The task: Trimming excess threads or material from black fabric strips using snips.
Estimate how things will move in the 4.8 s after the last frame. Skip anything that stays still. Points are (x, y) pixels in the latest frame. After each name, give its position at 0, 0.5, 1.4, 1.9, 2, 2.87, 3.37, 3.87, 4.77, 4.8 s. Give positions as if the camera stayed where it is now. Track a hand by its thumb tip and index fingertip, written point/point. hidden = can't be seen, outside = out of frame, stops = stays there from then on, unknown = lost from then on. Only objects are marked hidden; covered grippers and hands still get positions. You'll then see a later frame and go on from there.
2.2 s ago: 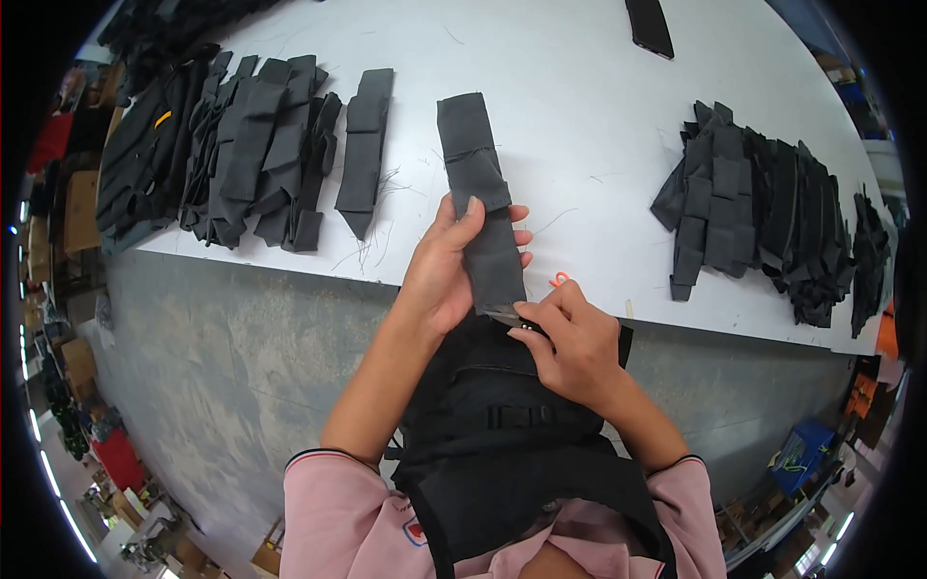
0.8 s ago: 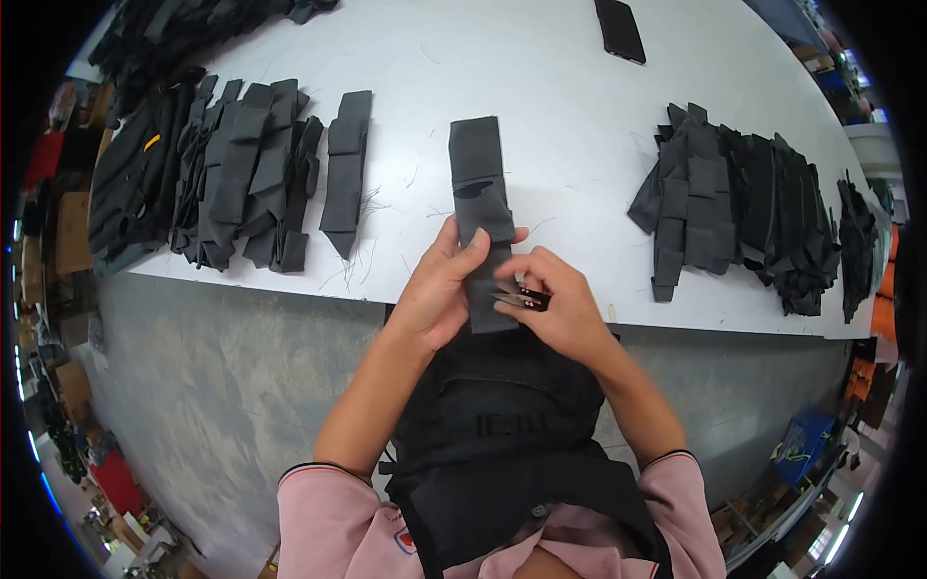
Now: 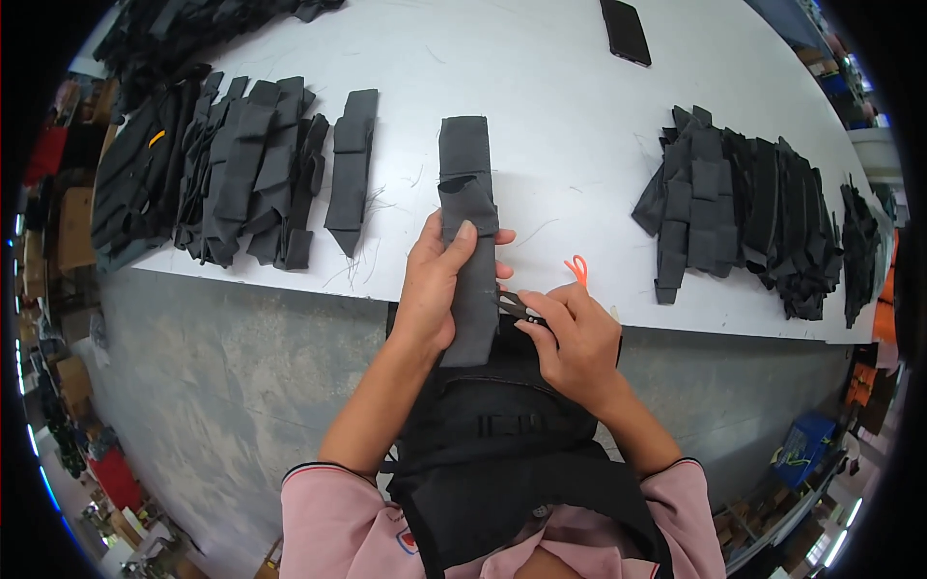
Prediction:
black thread snips with orange loop: (526, 311) (528, 312) (529, 322) (513, 320) (512, 320) (528, 291) (564, 229) (551, 286) (549, 295) (548, 295)
black fabric strip: (471, 239) (474, 241) (472, 246) (477, 246) (475, 246) (501, 272) (516, 293) (487, 288) stops
left hand: (472, 220)/(479, 216) (477, 225)/(484, 220) (474, 231)/(483, 224) (472, 234)/(490, 230) (469, 231)/(487, 227) (491, 277)/(495, 242) (533, 327)/(517, 301) (495, 285)/(502, 255) (496, 290)/(505, 265) (495, 289)/(506, 265)
right hand: (525, 323)/(529, 297) (535, 326)/(536, 299) (530, 333)/(531, 309) (524, 329)/(520, 312) (521, 332)/(517, 312) (530, 292)/(520, 261) (543, 222)/(540, 231) (542, 292)/(548, 273) (548, 306)/(556, 284) (547, 306)/(553, 285)

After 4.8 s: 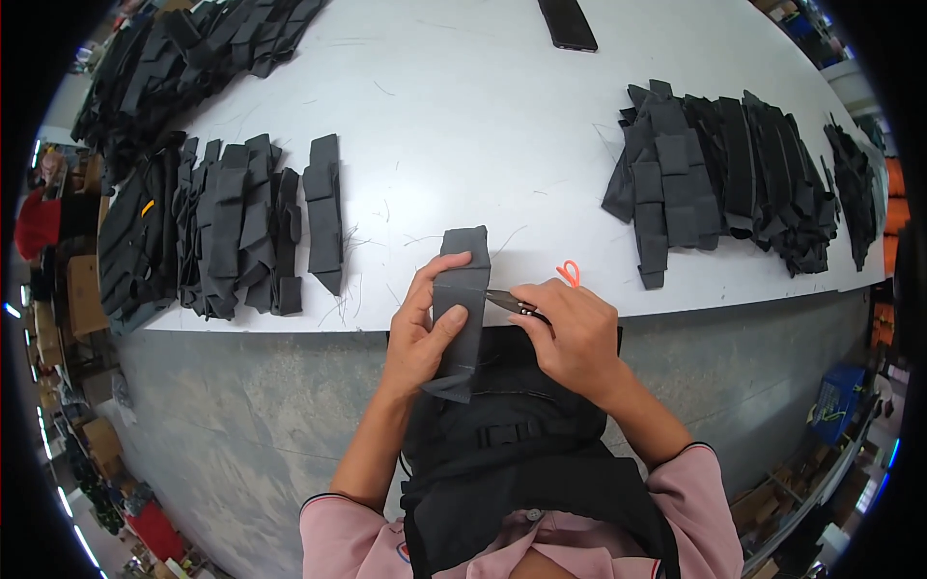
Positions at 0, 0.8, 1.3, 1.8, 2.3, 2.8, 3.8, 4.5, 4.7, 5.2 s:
black thread snips with orange loop: (519, 304) (516, 305) (514, 306) (526, 303) (492, 369) (523, 264) (514, 291) (511, 293) (527, 294) (516, 290)
black fabric strip: (461, 304) (458, 304) (461, 306) (461, 309) (462, 285) (475, 280) (473, 280) (474, 284) (475, 283) (435, 247)
left hand: (465, 307)/(475, 282) (463, 308)/(473, 285) (468, 314)/(475, 289) (469, 318)/(476, 292) (452, 227)/(468, 233) (485, 297)/(480, 298) (480, 296)/(463, 305) (487, 306)/(468, 313) (485, 303)/(470, 314) (477, 296)/(466, 295)
right hand: (520, 315)/(520, 293) (517, 317)/(520, 293) (514, 317)/(516, 295) (518, 313)/(518, 294) (498, 353)/(469, 329) (494, 288)/(495, 287) (514, 296)/(512, 271) (507, 296)/(504, 276) (524, 295)/(525, 279) (521, 304)/(522, 279)

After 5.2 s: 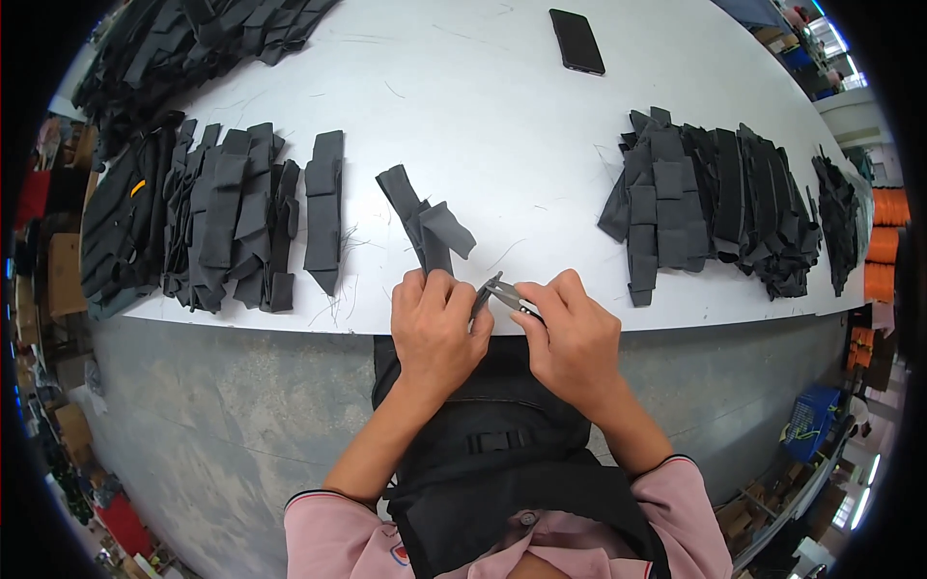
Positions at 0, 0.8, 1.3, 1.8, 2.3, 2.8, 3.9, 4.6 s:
black thread snips with orange loop: (519, 300) (507, 334) (557, 290) (546, 312) (519, 324) (521, 331) (497, 333) (545, 331)
black fabric strip: (439, 253) (476, 303) (476, 311) (465, 310) (465, 312) (469, 313) (472, 313) (456, 287)
left hand: (477, 304)/(467, 303) (469, 288)/(478, 310) (463, 286)/(470, 304) (451, 276)/(453, 299) (449, 275)/(454, 296) (455, 280)/(459, 301) (460, 284)/(460, 307) (432, 263)/(453, 259)
right hand: (522, 314)/(527, 290) (495, 332)/(499, 309) (529, 291)/(527, 297) (521, 319)/(529, 321) (512, 332)/(516, 309) (514, 336)/(520, 316) (495, 343)/(503, 325) (520, 344)/(526, 320)

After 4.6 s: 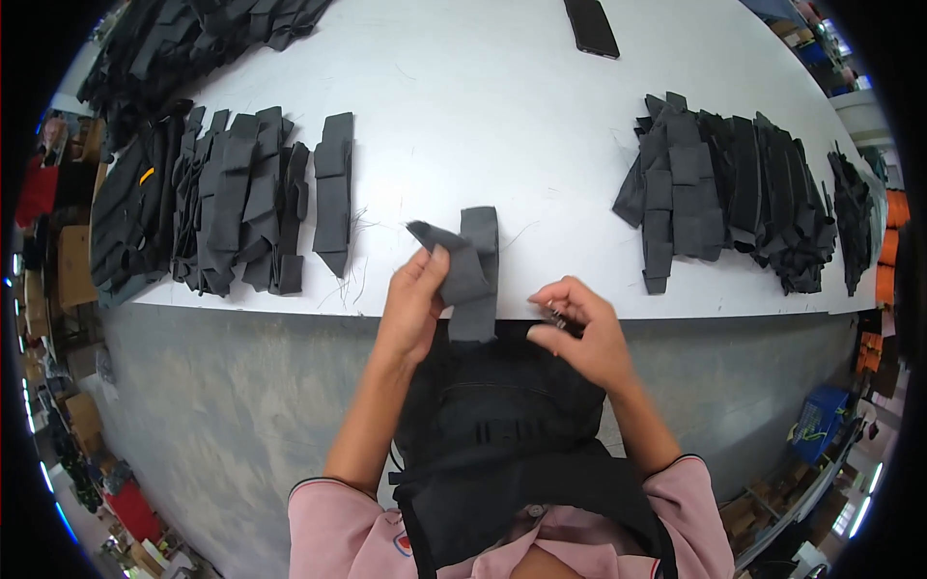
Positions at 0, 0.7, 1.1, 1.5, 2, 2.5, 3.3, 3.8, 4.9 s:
black thread snips with orange loop: (556, 318) (651, 260) (669, 235) (681, 218) (624, 262) (574, 241) (548, 264) (582, 234) (514, 320)
black fabric strip: (466, 272) (352, 211) (320, 192) (327, 200) stops
black fabric strip: (694, 185) (694, 185) (694, 185) (695, 185) (540, 216) (557, 236) (516, 260) (499, 281) (476, 334)
left hand: (442, 247)/(465, 244) (300, 210)/(308, 225) (333, 222)/(344, 184) (505, 215)/(509, 184) (556, 239)/(525, 181) (535, 270)/(525, 213) (485, 234)/(488, 252) (471, 223)/(480, 278) (488, 251)/(488, 304)
right hand: (531, 332)/(537, 307) (630, 254)/(620, 250) (655, 231)/(686, 212) (669, 216)/(685, 209) (591, 257)/(582, 235) (531, 251)/(532, 224) (523, 276)/(522, 260) (541, 243)/(547, 238) (527, 328)/(530, 309)

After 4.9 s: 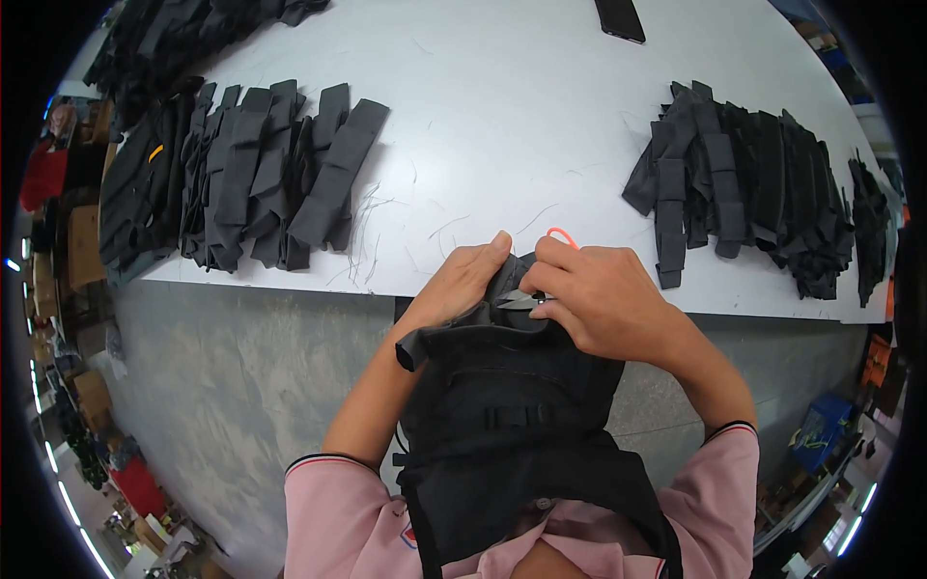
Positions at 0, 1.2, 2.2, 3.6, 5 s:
black thread snips with orange loop: (530, 303) (536, 292) (543, 294) (563, 288) (527, 317)
black fabric strip: (490, 316) (491, 318) (494, 317) (500, 291) (491, 336)
left hand: (506, 228)/(503, 284) (505, 242)/(495, 302) (503, 244)/(496, 299) (488, 228)/(486, 267) (524, 268)/(520, 315)

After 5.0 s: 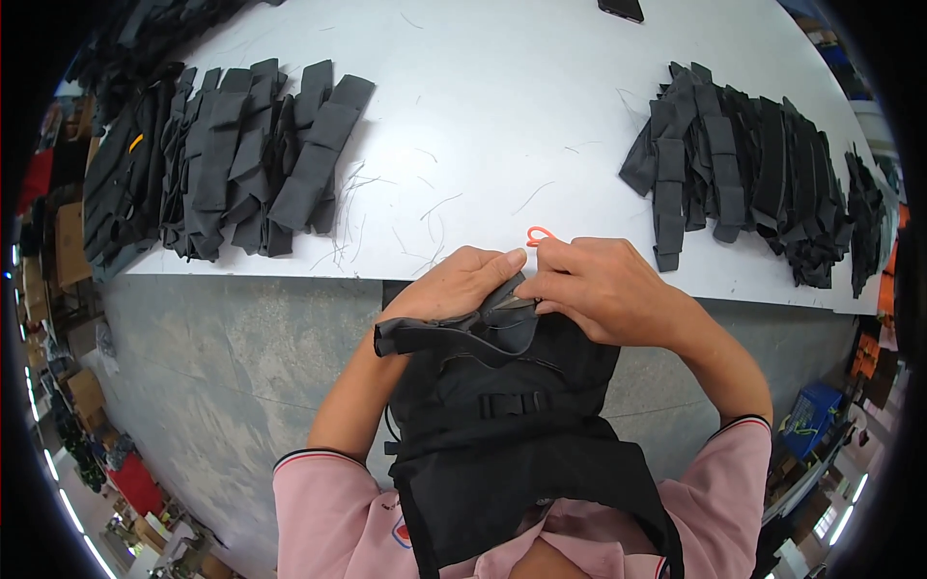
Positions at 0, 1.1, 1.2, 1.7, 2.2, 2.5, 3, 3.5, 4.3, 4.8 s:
black thread snips with orange loop: (524, 301) (551, 286) (581, 274) (564, 242) (554, 213) (552, 261) (533, 255) (520, 254) (506, 285) (497, 302)
black fabric strip: (485, 321) (508, 296) (517, 290) (522, 210) (499, 225) (473, 213) (471, 218) (477, 226) (445, 204) (450, 216)
left hand: (520, 249)/(515, 299) (524, 232)/(509, 271) (522, 226)/(506, 263) (516, 243)/(502, 194) (505, 267)/(488, 214) (493, 250)/(461, 206) (498, 255)/(459, 207) (494, 261)/(467, 203) (409, 188)/(465, 176) (402, 190)/(455, 156)
right hand: (549, 307)/(542, 293) (538, 296)/(533, 291) (548, 294)/(552, 297) (532, 239)/(559, 243) (522, 211)/(545, 207) (545, 273)/(555, 237) (547, 274)/(544, 249) (534, 277)/(532, 248) (496, 294)/(506, 272) (503, 312)/(507, 292)

